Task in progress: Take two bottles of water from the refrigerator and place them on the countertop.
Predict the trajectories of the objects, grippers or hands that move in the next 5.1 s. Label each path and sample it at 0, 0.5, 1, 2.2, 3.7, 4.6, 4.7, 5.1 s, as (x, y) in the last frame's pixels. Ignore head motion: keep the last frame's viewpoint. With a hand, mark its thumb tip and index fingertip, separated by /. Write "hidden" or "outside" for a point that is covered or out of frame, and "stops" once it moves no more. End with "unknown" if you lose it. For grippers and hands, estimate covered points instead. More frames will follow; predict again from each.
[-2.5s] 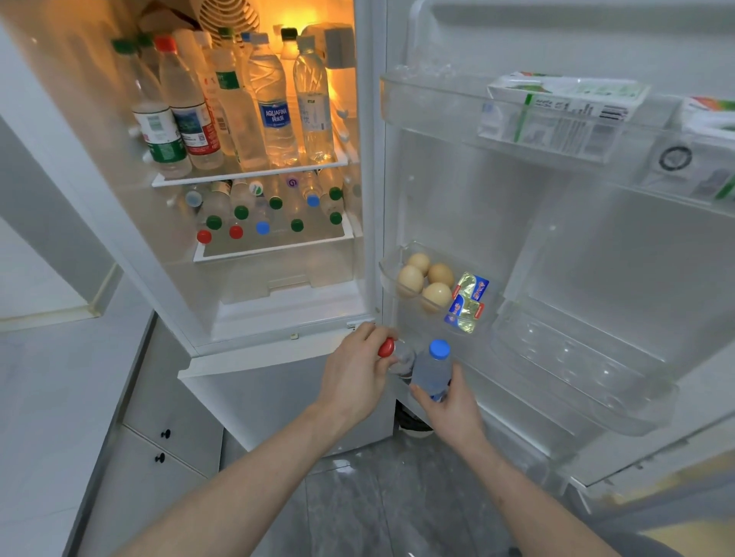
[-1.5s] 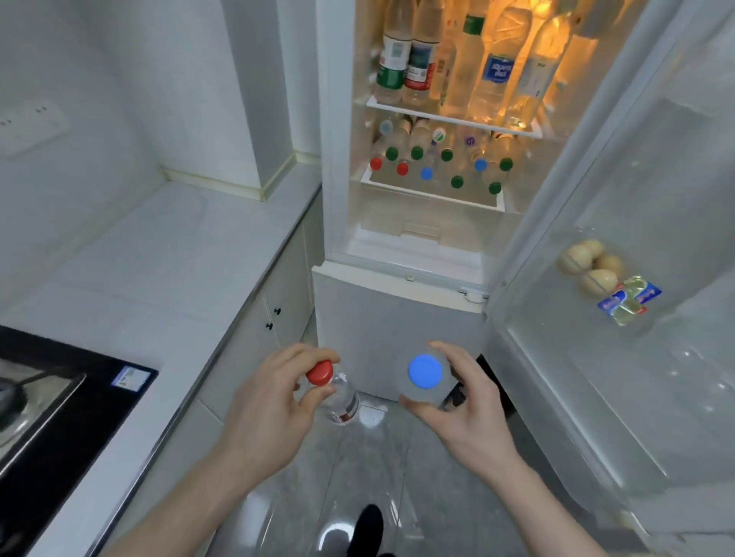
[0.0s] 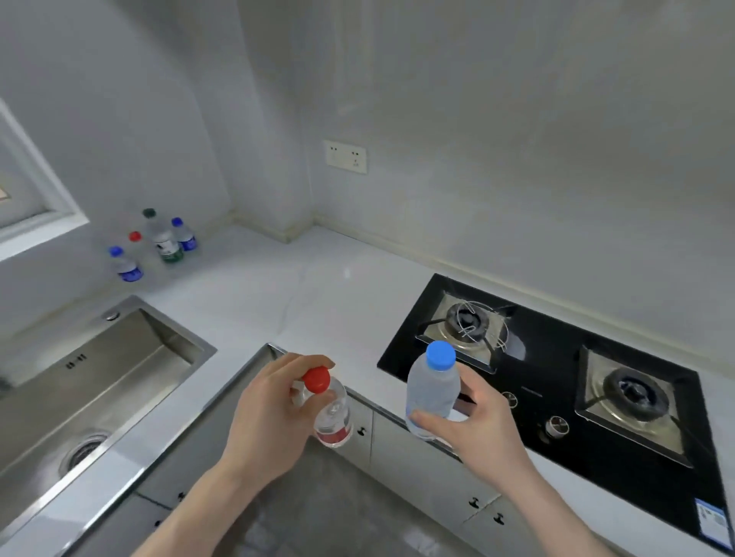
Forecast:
red-capped bottle with red and white label: (330, 411) (183, 374) (173, 306) (197, 266) (197, 221) stops
bottle with light blue cap and label: (433, 390) (258, 337) (227, 264) (241, 248) (234, 227) (213, 207) (212, 205) (208, 204)
left hand: (330, 393)/(334, 367) (173, 349)/(172, 324) (167, 278)/(161, 259) (192, 241)/(188, 231) (186, 197)/(185, 192) (118, 179)/(129, 143) stops
right hand: (413, 419)/(428, 368) (248, 363)/(262, 324) (222, 286)/(227, 259) (238, 258)/(242, 247) (231, 238)/(237, 226) (207, 219)/(218, 207) (205, 218)/(216, 206) (200, 220)/(213, 207)

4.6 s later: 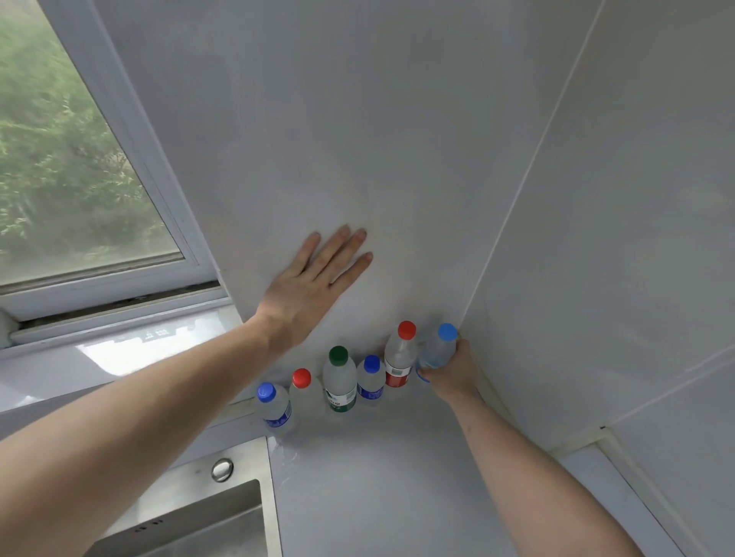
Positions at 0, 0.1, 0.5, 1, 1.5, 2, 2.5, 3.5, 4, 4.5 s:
bottle with light blue cap and label: (436, 351) (435, 346) (431, 337) (431, 344) (429, 350) (429, 350) (429, 350) hidden hidden hidden
left hand: (318, 292)/(363, 248) (318, 292)/(363, 248) (320, 287)/(366, 249) (317, 285)/(368, 249) (332, 440)/(350, 376) outside outside unknown
right hand: (417, 366)/(443, 346) (414, 363)/(441, 342) (405, 359)/(434, 338) (427, 370)/(435, 345) (417, 456)/(432, 395) outside outside unknown

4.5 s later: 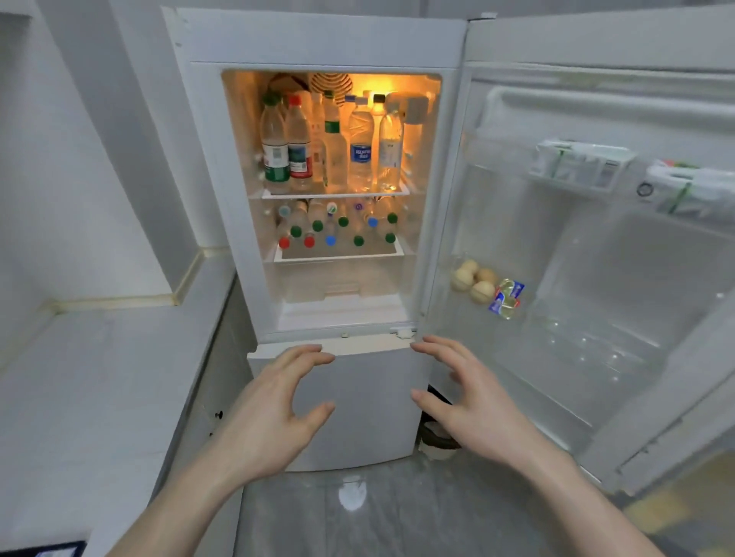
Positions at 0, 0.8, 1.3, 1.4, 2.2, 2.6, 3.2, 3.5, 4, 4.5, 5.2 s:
green-capped bottle with green and white label: (274, 146) (274, 146) (274, 146) (274, 146) (278, 150) (279, 151) (285, 144) (285, 145) (252, 174) (83, 445) hidden
red-capped bottle with dark picture label: (299, 145) (299, 145) (299, 145) (299, 145) (299, 147) (299, 145) (308, 150) (309, 150) (297, 187) (163, 353) hidden
left hand: (332, 402)/(334, 356) (303, 219)/(306, 192) (290, 146)/(284, 100) (286, 142)/(282, 93) (269, 140)/(274, 97) (268, 138)/(274, 97) (287, 118)/(284, 99) (287, 125)/(280, 109) (236, 146)/(229, 131) (57, 408)/(33, 380) unknown
right hand: (414, 392)/(411, 346) (347, 227)/(350, 196) (316, 150)/(322, 123) (311, 146)/(317, 117) (295, 110)/(290, 97) (291, 111)/(298, 96) (306, 120)/(309, 121) (310, 121)/(309, 124) (284, 143)/(281, 142) (111, 316)/(105, 319) unknown

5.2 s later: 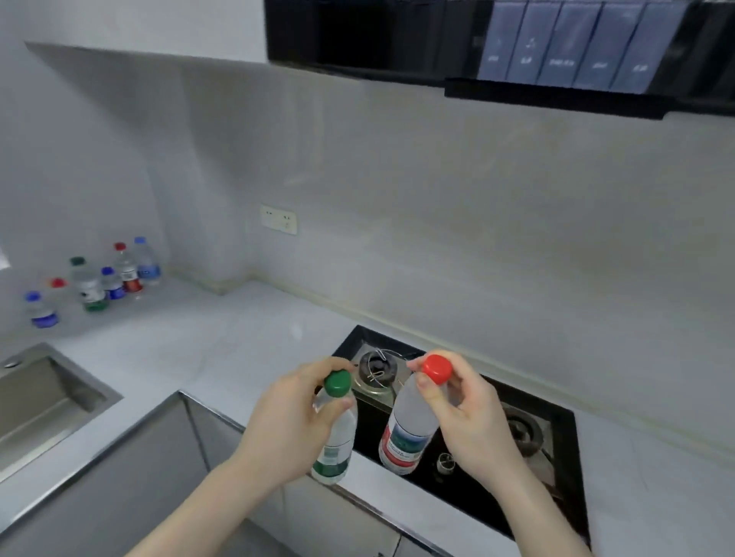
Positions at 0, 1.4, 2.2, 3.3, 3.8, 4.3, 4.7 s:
green-capped bottle with green and white label: (335, 431) (127, 366) (71, 336) (64, 325) stops
red-capped bottle with dark picture label: (413, 419) (210, 336) (146, 307) (133, 300) (93, 300) (81, 309) (84, 309)
left hand: (349, 398)/(355, 367) (116, 319)/(108, 302) (58, 292)/(51, 280) (46, 284)/(43, 278) (44, 279)/(39, 277) (36, 279)/(39, 276) (36, 277)/(40, 274)
right hand: (418, 375)/(411, 366) (183, 306)/(189, 301) (119, 274)/(125, 270) (110, 274)/(109, 266) (72, 271)/(68, 263) (60, 276)/(56, 270) (68, 277)/(61, 268)

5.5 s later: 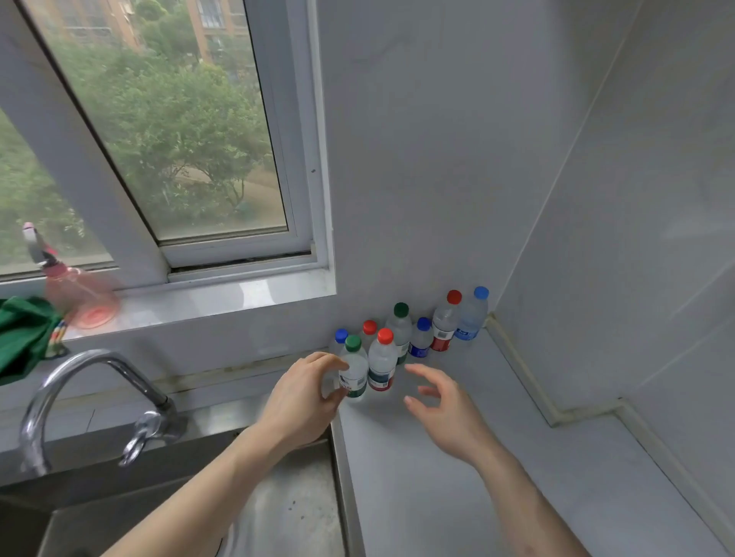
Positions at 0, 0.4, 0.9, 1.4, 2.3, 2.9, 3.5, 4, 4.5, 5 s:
left hand: (342, 387)/(348, 367) (356, 439)/(366, 416) outside outside unknown
right hand: (408, 395)/(405, 362) (437, 463)/(440, 417) outside unknown

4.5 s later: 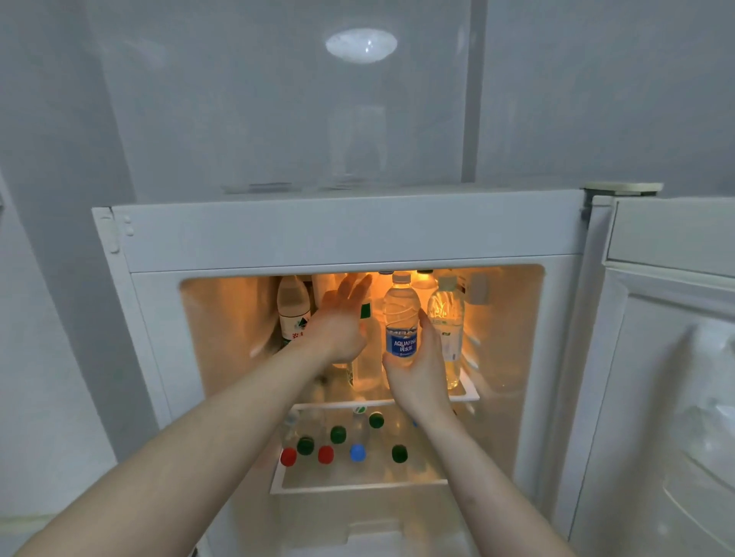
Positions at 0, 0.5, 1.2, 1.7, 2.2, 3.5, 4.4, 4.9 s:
white-capped clear bottle with green neck band: (364, 336) (367, 347) (352, 350) (282, 425) outside hidden hidden hidden
white-capped Aquafina bottle with blue label: (401, 330) (399, 331) (396, 339) (362, 403) outside hidden hidden hidden
left hand: (361, 324)/(368, 274) (366, 314)/(373, 287) (345, 326)/(341, 297) (258, 423)/(258, 392) outside unknown
right hand: (384, 351)/(412, 309) (392, 342)/(415, 315) (380, 355)/(407, 327) (330, 429)/(363, 384) outside unknown

